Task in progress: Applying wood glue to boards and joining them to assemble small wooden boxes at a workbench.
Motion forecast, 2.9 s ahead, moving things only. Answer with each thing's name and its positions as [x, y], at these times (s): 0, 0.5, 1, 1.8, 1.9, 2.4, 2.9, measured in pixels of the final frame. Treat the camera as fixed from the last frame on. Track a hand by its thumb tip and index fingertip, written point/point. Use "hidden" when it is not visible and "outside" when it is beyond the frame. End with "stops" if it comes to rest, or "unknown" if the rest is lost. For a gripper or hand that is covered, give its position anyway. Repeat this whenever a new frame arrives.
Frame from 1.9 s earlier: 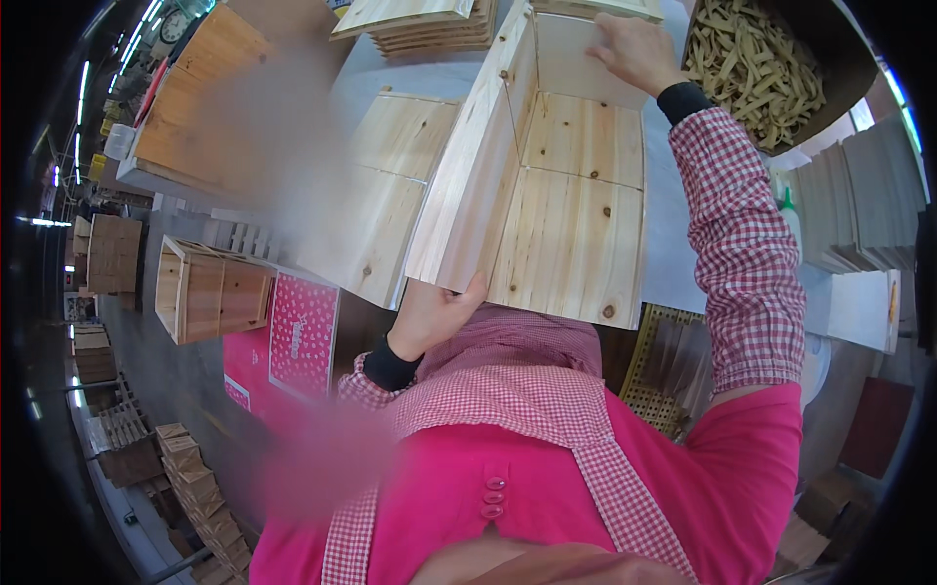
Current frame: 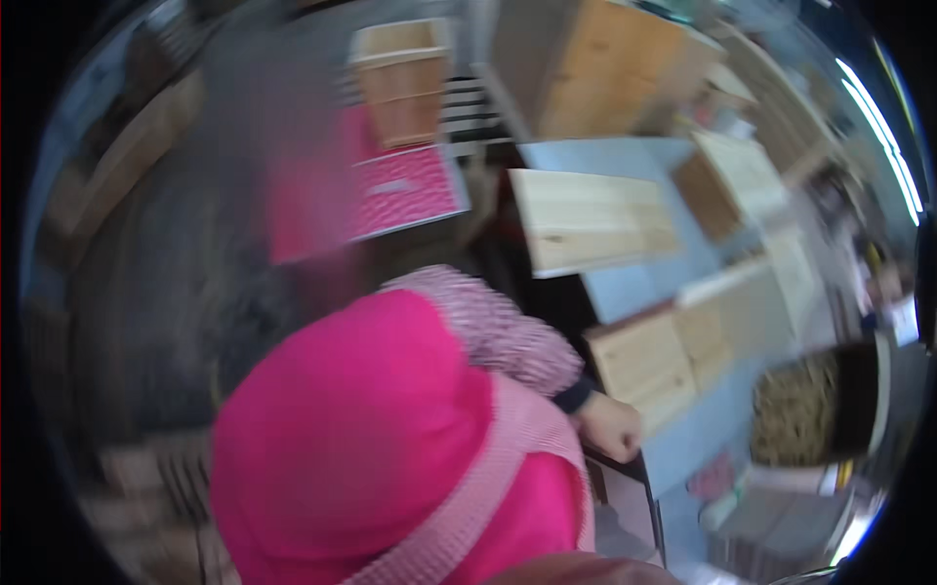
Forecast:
thin plywood divider board: hidden hidden hidden [711, 393] [733, 370] [715, 335] [716, 327]
left hand: [617, 459]/[611, 456] [661, 469]/[665, 470] [709, 491]/[721, 484] [580, 421]/[586, 422] [576, 365]/[584, 352] [618, 334]/[603, 323] [609, 327]/[577, 322]

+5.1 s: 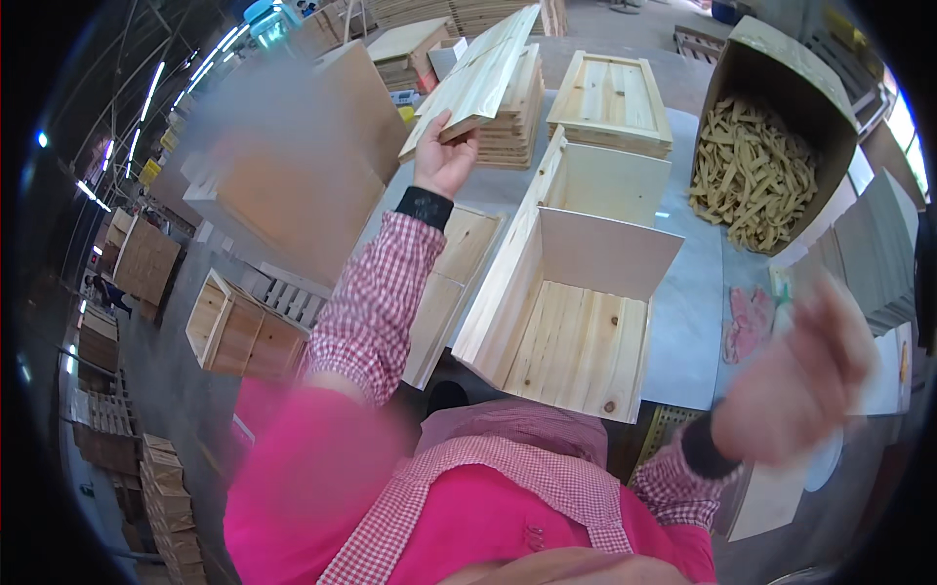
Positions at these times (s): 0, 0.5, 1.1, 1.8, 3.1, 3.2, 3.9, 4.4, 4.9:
partly assembled wooden box: [559, 304] [559, 304] [527, 296] [510, 294] [553, 305] [555, 307] [568, 310] stops
grooved pine side panel: [477, 76] [700, 223] [726, 350] [712, 330] [685, 309] [688, 309] [680, 311] stops
left hand: [444, 111]/[454, 104] [545, 232]/[613, 226] [562, 124]/[557, 120] [571, 138]/[566, 143] [578, 142]/[576, 145] [578, 142]/[575, 145] [579, 160]/[575, 155] [575, 209]/[562, 211] [574, 212]/[556, 212]
right hand: [819, 370]/[834, 307] [640, 254]/[657, 210] [707, 400]/[719, 379] [664, 381]/[667, 382] [650, 396]/[673, 349] [653, 395]/[667, 361] [649, 390]/[657, 375] [652, 385]/[661, 395] [651, 382]/[658, 386]

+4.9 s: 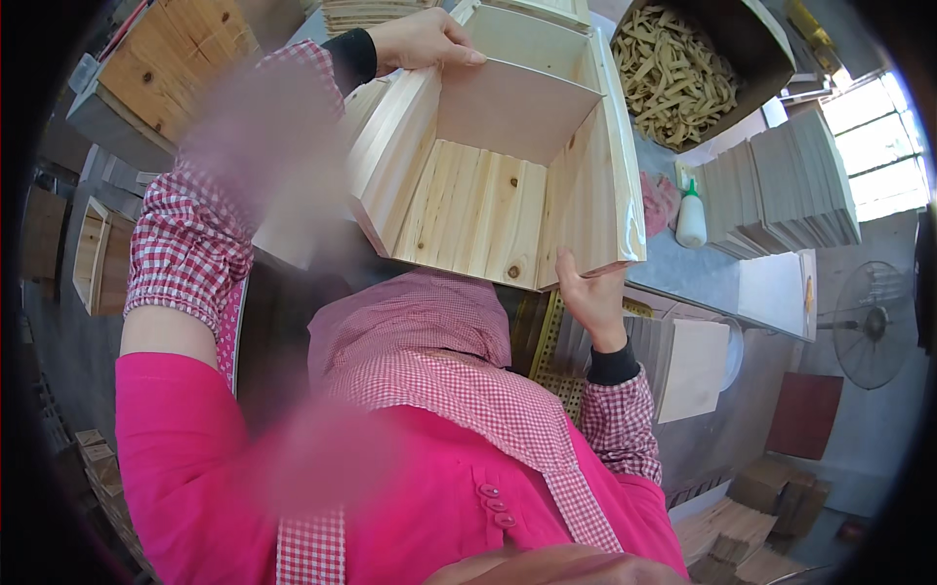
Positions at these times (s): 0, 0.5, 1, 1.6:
left hand: [480, 65]/[458, 67] [484, 56]/[487, 46] [488, 59]/[481, 58] outside
right hand: [563, 246]/[569, 251] [561, 246]/[567, 251] [563, 250]/[572, 238] [565, 268]/[571, 245]

